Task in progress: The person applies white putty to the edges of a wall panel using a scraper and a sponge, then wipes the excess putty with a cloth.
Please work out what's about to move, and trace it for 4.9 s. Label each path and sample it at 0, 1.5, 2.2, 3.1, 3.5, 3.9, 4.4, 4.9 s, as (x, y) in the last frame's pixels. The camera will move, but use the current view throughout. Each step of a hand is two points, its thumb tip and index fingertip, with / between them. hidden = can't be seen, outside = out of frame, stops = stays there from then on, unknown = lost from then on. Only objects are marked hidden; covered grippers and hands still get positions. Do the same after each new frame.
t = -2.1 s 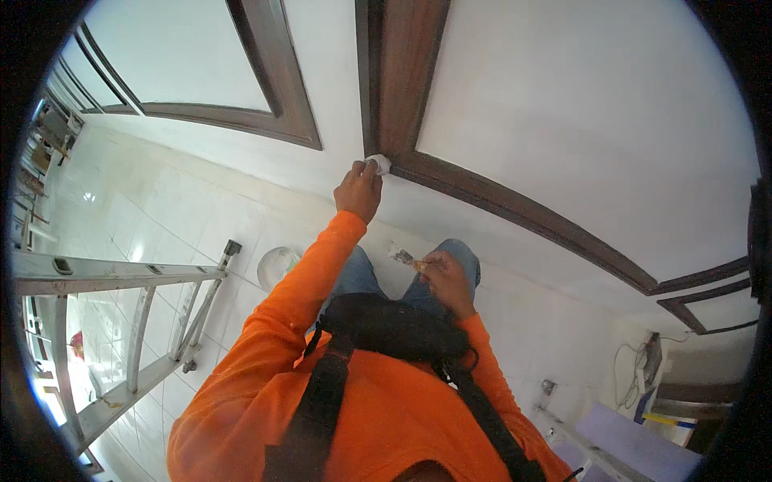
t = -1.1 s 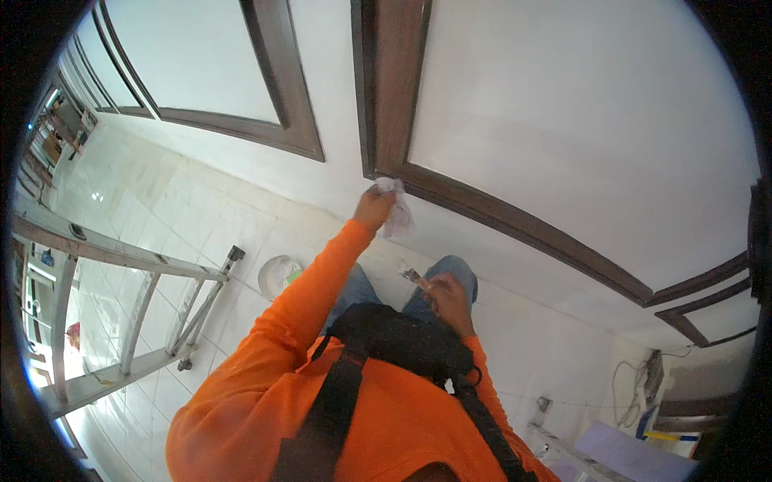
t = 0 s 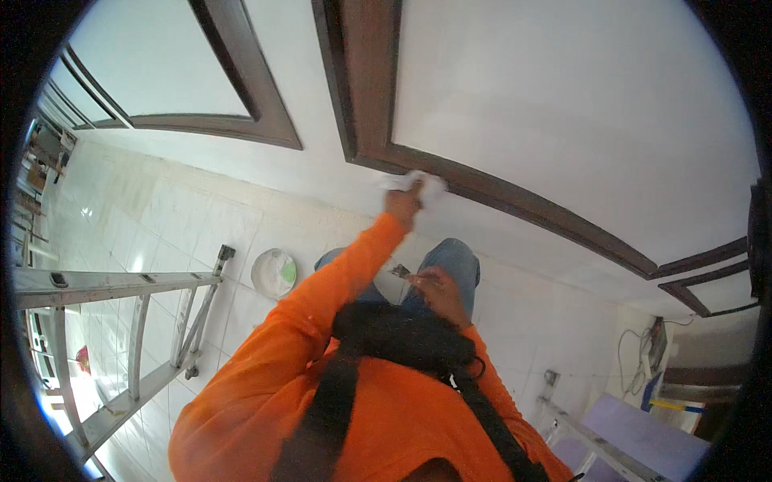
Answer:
white wiping cloth: (422, 184) (363, 161) (536, 215) (523, 212) (519, 204) (448, 182) (564, 226) (386, 206)
wooden-handled putty knife: (410, 277) (415, 286) (423, 291) (427, 290) (428, 287) (421, 286) (426, 278) (417, 277)
left hand: (415, 177)/(412, 186) (362, 171)/(363, 154) (523, 237)/(544, 232) (505, 229)/(528, 223) (501, 224)/(526, 219) (426, 197)/(451, 192) (547, 240)/(560, 229) (377, 209)/(388, 203)
right hand: (416, 279)/(418, 278) (424, 287)/(426, 286) (429, 294)/(431, 293) (432, 293)/(437, 291) (429, 289)/(431, 288) (423, 289)/(428, 285) (428, 283)/(430, 279) (422, 279)/(424, 282)

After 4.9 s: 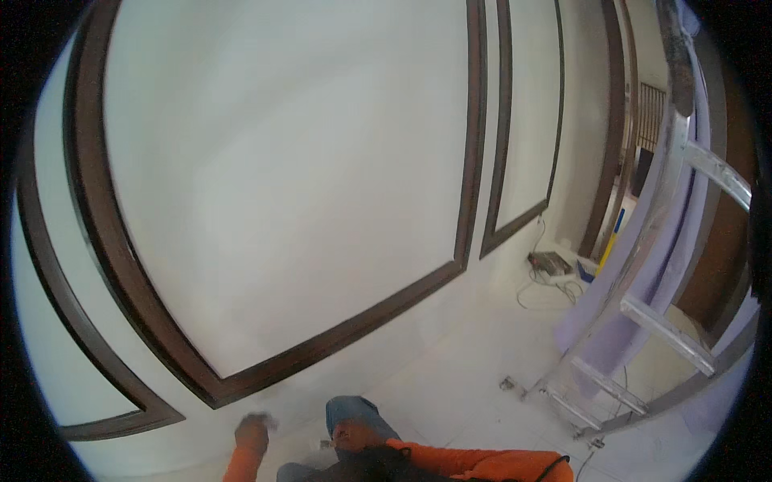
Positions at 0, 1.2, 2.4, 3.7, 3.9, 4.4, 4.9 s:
white wiping cloth: (267, 422) hidden outside (414, 379) hidden hidden hidden
wooden-handled putty knife: (330, 445) (339, 440) (293, 457) hidden hidden (539, 325) (578, 272)
round bowl of putty: hidden outside outside (456, 338) (443, 313) (476, 277) (507, 268)
green plastic scraper: outside outside outside (470, 348) (450, 326) (482, 279) (525, 253)
left hand: (263, 428)/(266, 419) outside outside (436, 334)/(431, 353) (424, 303)/(408, 325) (466, 258)/(454, 287) (509, 247)/(500, 264)
right hand: (333, 443)/(339, 443) (350, 433)/(355, 431) (305, 453)/(309, 448) (518, 389)/(514, 393) (487, 370)/(484, 379) (556, 320)/(552, 320) (581, 270)/(578, 277)

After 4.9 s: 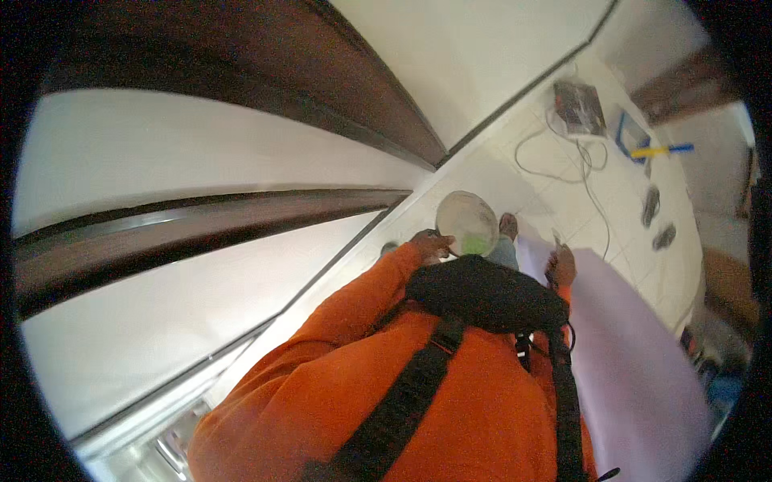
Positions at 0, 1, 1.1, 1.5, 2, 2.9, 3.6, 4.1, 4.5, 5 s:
white wiping cloth: hidden hidden hidden hidden hidden hidden hidden hidden (631, 212) (649, 203)
wooden-handled putty knife: (558, 242) hidden hidden hidden hidden hidden hidden hidden hidden (624, 137)
round bowl of putty: (467, 224) (482, 176) (481, 176) (519, 199) (551, 246) (568, 205) (562, 234) (564, 196) (624, 124) (655, 116)
green plastic scraper: (474, 243) (518, 211) (522, 208) (538, 195) (571, 248) (583, 209) (573, 230) (572, 196) (624, 130) (649, 122)
left hand: (451, 242)/(444, 244) (456, 151)/(449, 156) (451, 153)/(445, 158) (481, 194)/(479, 194) (549, 276)/(560, 271) (574, 232)/(570, 229) (567, 244)/(561, 237) (575, 228)/(566, 217) (640, 172)/(613, 163) (665, 170)/(636, 144)
right hand: (559, 247)/(557, 244) (508, 119)/(508, 123) (508, 123)/(508, 127) (552, 166)/(552, 169) (623, 228)/(622, 230) (623, 230)/(624, 229) (616, 241)/(616, 238) (612, 191)/(611, 191) (659, 126)/(650, 123) (670, 138)/(666, 108)

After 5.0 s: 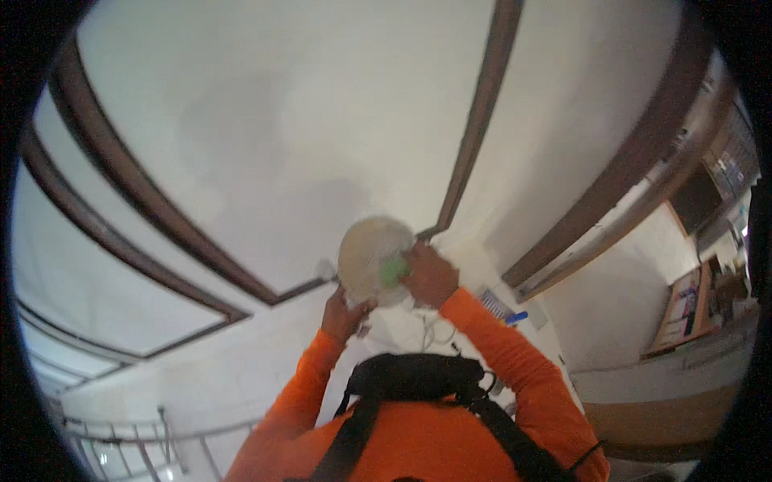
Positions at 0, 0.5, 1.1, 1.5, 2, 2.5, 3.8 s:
white wiping cloth: (362, 329) (370, 316) (421, 255) (434, 232) (453, 224) (462, 223) (444, 230)
wooden-handled putty knife: (330, 275) (352, 271) (401, 210) (405, 182) (421, 170) (430, 167) (405, 173)
round bowl of putty: (378, 260) (391, 252) (435, 195) (444, 172) (463, 163) (470, 160) (452, 158)
green plastic scraper: (393, 270) (404, 264) (477, 199) (493, 176) (504, 173) (490, 146) (453, 165)
left hand: (375, 302)/(360, 285) (384, 285)/(377, 277) (425, 218)/(425, 225) (442, 206)/(429, 201) (466, 201)/(442, 185) (477, 200)/(453, 183) (455, 207)/(435, 190)
right hand: (402, 279)/(406, 255) (416, 265)/(418, 258) (490, 204)/(484, 196) (502, 176)/(500, 165) (509, 177)/(507, 172) (504, 159)/(499, 149) (465, 194)/(450, 181)

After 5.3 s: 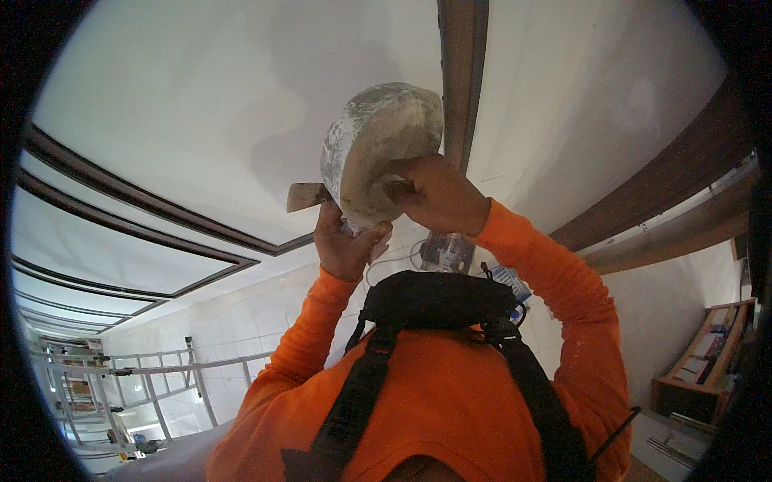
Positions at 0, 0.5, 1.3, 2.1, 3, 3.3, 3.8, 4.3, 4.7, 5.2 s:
white wiping cloth: (375, 247) (379, 239) (370, 241) (362, 244) (363, 249) (361, 243) (355, 214) (359, 250) (354, 330) hidden
wooden-handled putty knife: (317, 195) (325, 190) (308, 188) hidden hidden (301, 184) (320, 182) (321, 240) (332, 328) hidden
round bowl of putty: (381, 152) (385, 148) (371, 143) (359, 144) (371, 146) (367, 140) (384, 143) (344, 199) (335, 303) (362, 308)
green plastic scraper: (392, 183) (384, 179) (424, 117) (431, 117) (443, 126) (478, 95) (440, 115) (459, 160) (466, 221) (475, 285)
left hand: (387, 225)/(362, 198) (396, 220)/(362, 188) (378, 214)/(357, 191) (325, 215)/(357, 198) (346, 219)/(357, 190) (363, 216)/(353, 190) (387, 217)/(360, 184) (336, 227)/(350, 227) (334, 313)/(347, 318) (353, 315)/(351, 321)
right hand: (393, 190)/(377, 172) (395, 172)/(379, 158) (442, 127)/(429, 112) (438, 132)/(430, 109) (451, 139)/(444, 111) (484, 106)/(479, 86) (458, 132)/(445, 105) (466, 165)/(460, 154) (468, 221)/(467, 214) (467, 287)/(474, 283)

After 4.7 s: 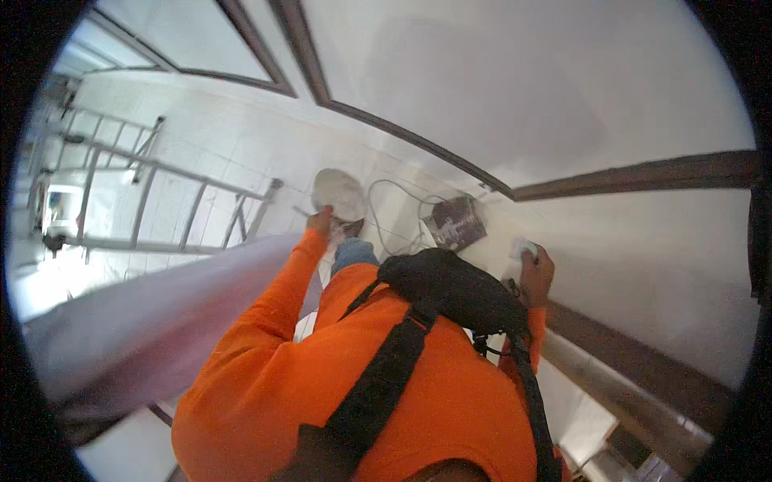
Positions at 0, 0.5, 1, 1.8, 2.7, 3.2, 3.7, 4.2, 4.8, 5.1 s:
white wiping cloth: (335, 234) hidden hidden (394, 184) (527, 214) (553, 253) (555, 255) hidden hidden hidden
wooden-handled putty knife: (316, 217) hidden hidden (416, 162) (563, 203) (575, 231) (576, 236) (587, 225) (574, 227) (569, 230)
round bowl of putty: (338, 195) (348, 212) (363, 193) hidden hidden hidden hidden hidden hidden hidden
green plastic scraper: (525, 249) (491, 304) (450, 347) (482, 273) (598, 223) (610, 230) (604, 234) (597, 230) (610, 237) (605, 237)
left hand: (331, 205)/(336, 216) (337, 212)/(329, 215) (355, 192)/(349, 199) (415, 171)/(417, 161) (569, 197)/(565, 199) (590, 235)/(586, 235) (594, 239)/(583, 245) (599, 231)/(592, 236) (588, 228)/(580, 235) (585, 231)/(575, 238)
right hand: (527, 253)/(530, 245) (484, 301)/(489, 301) (446, 352)/(451, 352) (483, 284)/(488, 281) (598, 237)/(598, 221) (608, 240)/(615, 225) (602, 247)/(612, 234) (592, 241)/(597, 225) (605, 251)/(612, 233) (602, 249)/(613, 233)

